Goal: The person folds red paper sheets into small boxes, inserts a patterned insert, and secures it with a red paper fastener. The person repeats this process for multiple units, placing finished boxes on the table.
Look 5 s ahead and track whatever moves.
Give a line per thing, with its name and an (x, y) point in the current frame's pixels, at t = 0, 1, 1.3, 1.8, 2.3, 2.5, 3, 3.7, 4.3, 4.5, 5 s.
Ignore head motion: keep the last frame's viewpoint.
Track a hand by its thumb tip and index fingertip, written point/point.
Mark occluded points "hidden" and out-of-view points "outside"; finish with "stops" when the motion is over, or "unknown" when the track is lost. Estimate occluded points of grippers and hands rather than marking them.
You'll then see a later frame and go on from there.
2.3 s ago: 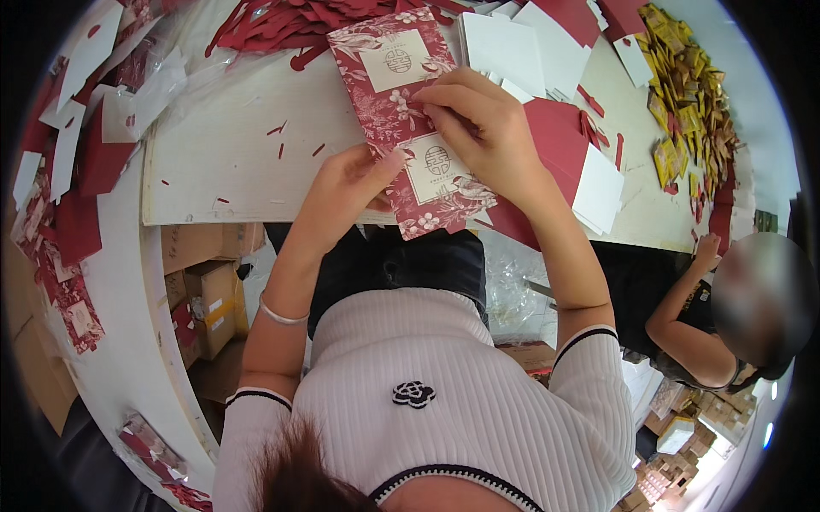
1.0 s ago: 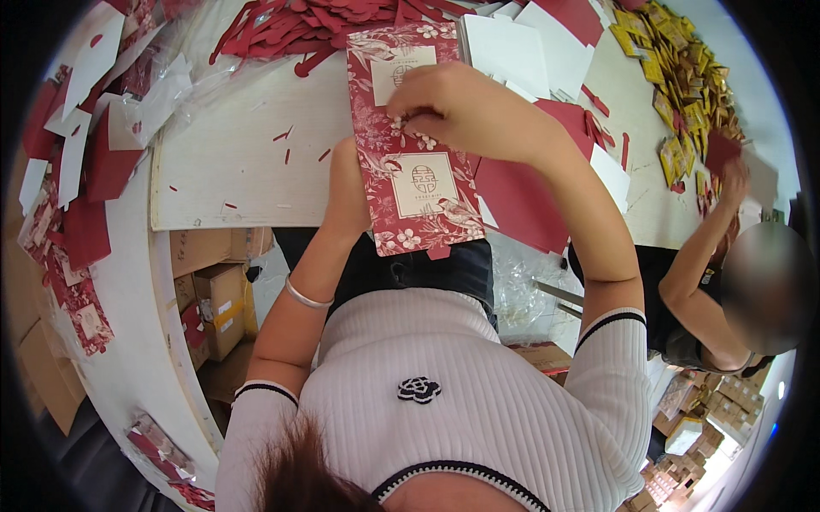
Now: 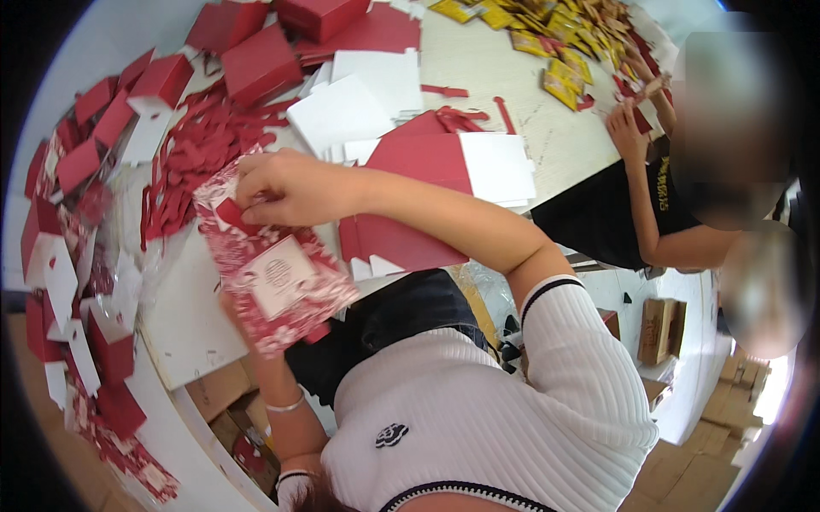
red folding paper box: (416, 192) (416, 192) (423, 215) (409, 193) (322, 146) (301, 156) (234, 173) (269, 145) (285, 174) (275, 191) (281, 187)
left hand: (255, 279)/(251, 265) (372, 222)/(349, 173) (413, 272)/(407, 221) (376, 158)/(357, 107) (275, 182)/(260, 177) (314, 176)/(217, 140) (205, 166)/(206, 138) (250, 261)/(150, 144) (243, 205)/(193, 124) (233, 203)/(188, 141) (246, 210)/(249, 191)
right hand: (253, 220)/(251, 210) (507, 72)/(505, 80) (410, 150)/(413, 136) (368, 115)/(374, 104) (360, 92)/(372, 65) (333, 112)/(352, 103) (290, 39)/outside (328, 217)/(320, 62) (342, 162)/(327, 48) (385, 131)/(323, 64) (349, 155)/(319, 127)

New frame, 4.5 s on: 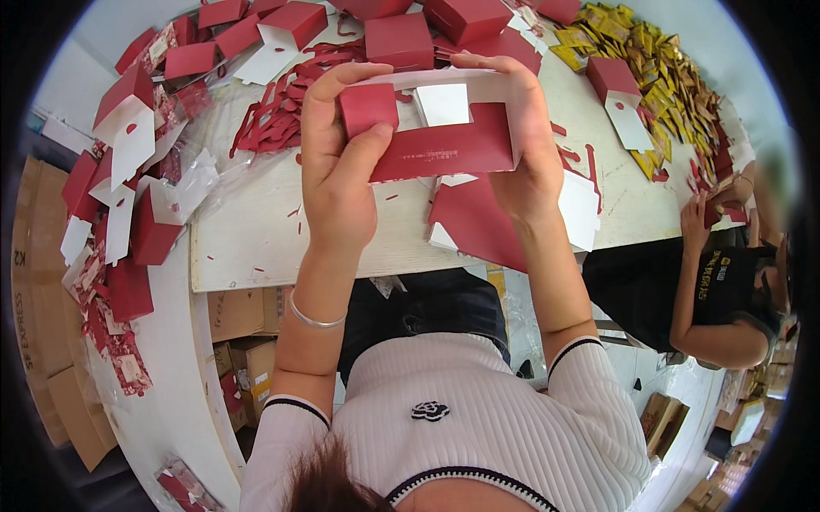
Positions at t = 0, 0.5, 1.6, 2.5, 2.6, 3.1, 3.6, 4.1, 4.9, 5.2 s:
red folding paper box: (433, 125) (443, 125) (459, 116) hidden hidden hidden hidden hidden hidden hidden
red floral paper sleeve: hidden hidden hidden (391, 215) (399, 210) (408, 185) (379, 203) stops
red paper handle strip: hidden hidden hidden (553, 150) (548, 148) (462, 238) (454, 186) (408, 232) (393, 232) (403, 239)
left hand: (380, 126)/(365, 62) (390, 135)/(405, 119) (384, 172)/(332, 81) (358, 228)/(376, 207) (368, 222)/(385, 202) (407, 218)/(413, 201) (326, 193)/(352, 206) (358, 192)/(406, 214) (382, 233)/(387, 218) (395, 241)/(393, 231)
right hand: (525, 116)/(488, 57) (485, 128)/(476, 97) (458, 149)/(492, 64) (560, 143)/(558, 129) (560, 143)/(556, 132) (450, 219)/(434, 192) (478, 146)/(438, 169) (396, 251)/(383, 223) (393, 252)/(408, 252) (395, 252)/(407, 250)

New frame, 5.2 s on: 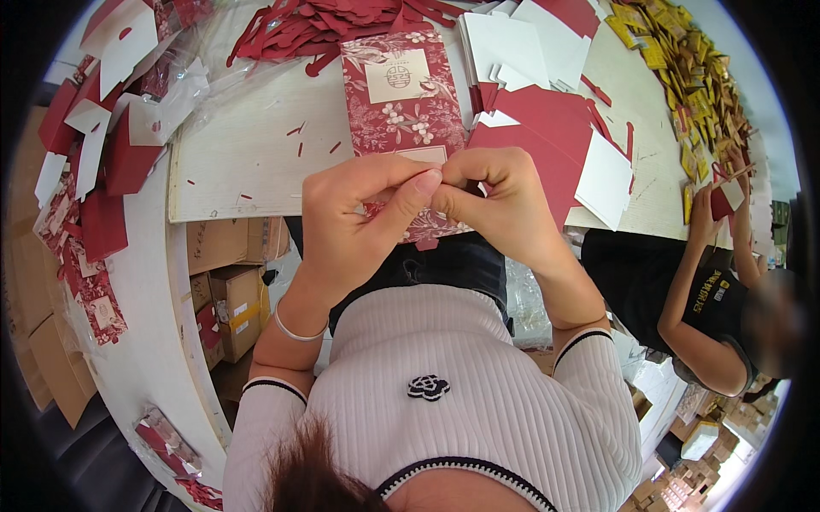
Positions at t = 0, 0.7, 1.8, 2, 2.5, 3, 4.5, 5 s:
red paper handle strip: (438, 179) (430, 118) (431, 110) (431, 103) (437, 87) (396, 94) hidden hidden
red folding paper box: (545, 141) (545, 141) (545, 141) (545, 141) (545, 141) (545, 141) (530, 155) (547, 157)
left hand: (431, 180)/(427, 167) (337, 141)/(341, 164) (371, 143)/(395, 127) (380, 137)/(399, 131) (379, 130)/(403, 122) (389, 140)/(403, 130) (504, 217)/(522, 174) (537, 164)/(555, 94)
right hand: (425, 193)/(438, 192) (446, 123)/(431, 113) (423, 113)/(418, 111) (421, 116)/(414, 113) (437, 103)/(435, 91) (416, 112)/(419, 89) (545, 106)/(554, 93) (625, 137)/(617, 124)

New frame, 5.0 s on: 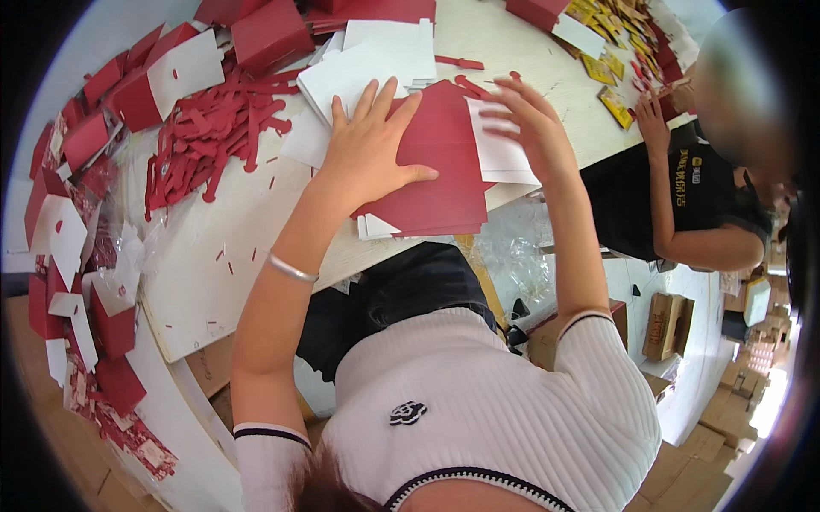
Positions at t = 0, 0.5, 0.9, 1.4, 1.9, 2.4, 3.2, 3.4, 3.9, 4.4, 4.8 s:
red folding paper box: (433, 164) (448, 166) (475, 242) (342, 195) (445, 191) (470, 182) (464, 276) (440, 342) (434, 291) (432, 193) (415, 179)
left hand: (432, 173)/(413, 98) (442, 174)/(420, 82) (463, 182)/(410, 62) (290, 125)/(319, 102) (375, 205)/(309, 76) (408, 158)/(373, 85) (400, 210)/(387, 145) (360, 229)/(345, 198) (376, 233)/(377, 218) (394, 197)/(387, 173) (312, 184)/(321, 137)
right hand: (500, 96)/(492, 86) (475, 107)/(471, 111) (425, 51)/(421, 52) (493, 74)/(440, 6) (442, 179)/(478, 98) (451, 128)/(494, 62) (473, 193)/(496, 147) (500, 244)/(484, 176) (451, 208)/(451, 174) (444, 182)/(452, 153) (447, 188)/(441, 174)

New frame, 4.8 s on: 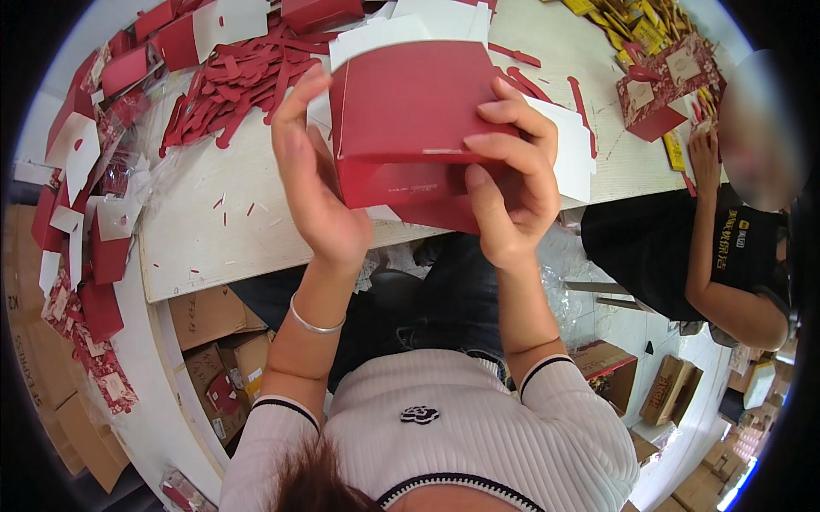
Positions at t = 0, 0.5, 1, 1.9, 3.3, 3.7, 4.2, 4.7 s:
red folding paper box: (416, 125) (365, 109) (434, 103) hidden hidden hidden hidden hidden
red floral paper sleeve: hidden hidden hidden (396, 156) (501, 151) (501, 151) (501, 151) (493, 160)
red paper handle strip: hidden hidden hidden hidden (468, 156) (471, 174) (513, 247) (544, 151)
left hand: (306, 129)/(331, 83) (334, 112)/(284, 75) (411, 161)/(317, 34) (388, 215)/(371, 154) (445, 120)/(481, 141) (445, 157)/(473, 145) (465, 238)/(491, 210) (431, 164)/(422, 161)
right hand: (470, 170)/(461, 144) (442, 149)/(400, 97) (474, 140)/(496, 61) (425, 189)/(406, 146) (521, 185)/(476, 198) (488, 192)/(478, 199) (492, 248)/(508, 194) (532, 157)/(534, 143)

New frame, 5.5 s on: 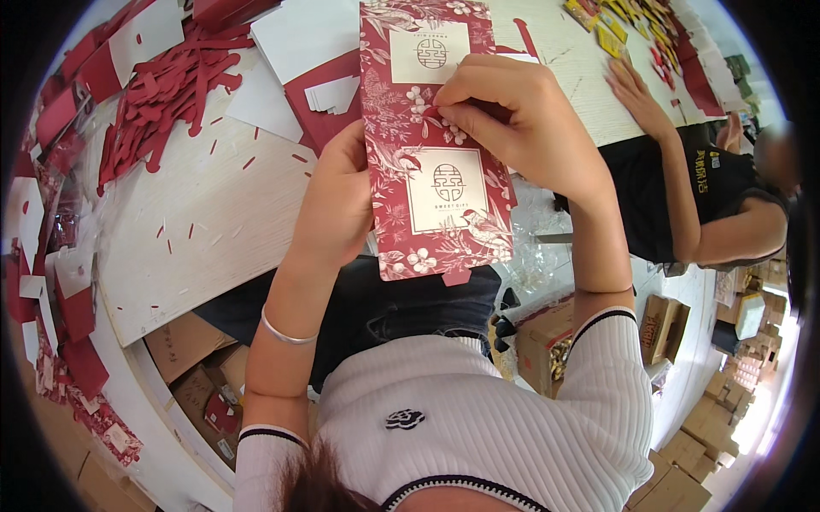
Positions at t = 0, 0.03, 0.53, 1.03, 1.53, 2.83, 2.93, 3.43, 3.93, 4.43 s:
red floral paper sleeve: (433, 134) (435, 133) (436, 130) (450, 130) (448, 133) hidden hidden hidden hidden hidden
red paper handle strip: (464, 109) (464, 107) (438, 107) (472, 94) (458, 78) hidden hidden hidden hidden hidden
red folding paper box: (327, 109) (327, 109) (327, 109) (327, 109) (327, 109) (427, 133) (434, 135) (437, 103) (315, 89) (422, 16)
left hand: (380, 132)/(411, 124) (386, 131)/(412, 126) (377, 119)/(409, 115) (398, 114)/(433, 111) (419, 114)/(442, 118) (424, 235)/(416, 146) (428, 239)/(415, 143) (443, 149)/outside (232, 58)/(277, 48) (290, 120)/outside
right hand: (455, 108)/(453, 102) (455, 108)/(453, 103) (454, 102)/(437, 58) (460, 98)/(471, 85) (447, 82)/(433, 56) (495, 97)/(486, 105) (470, 111)/(470, 122) (397, 4)/outside (464, 76)/(415, 19) (439, 129)/outside

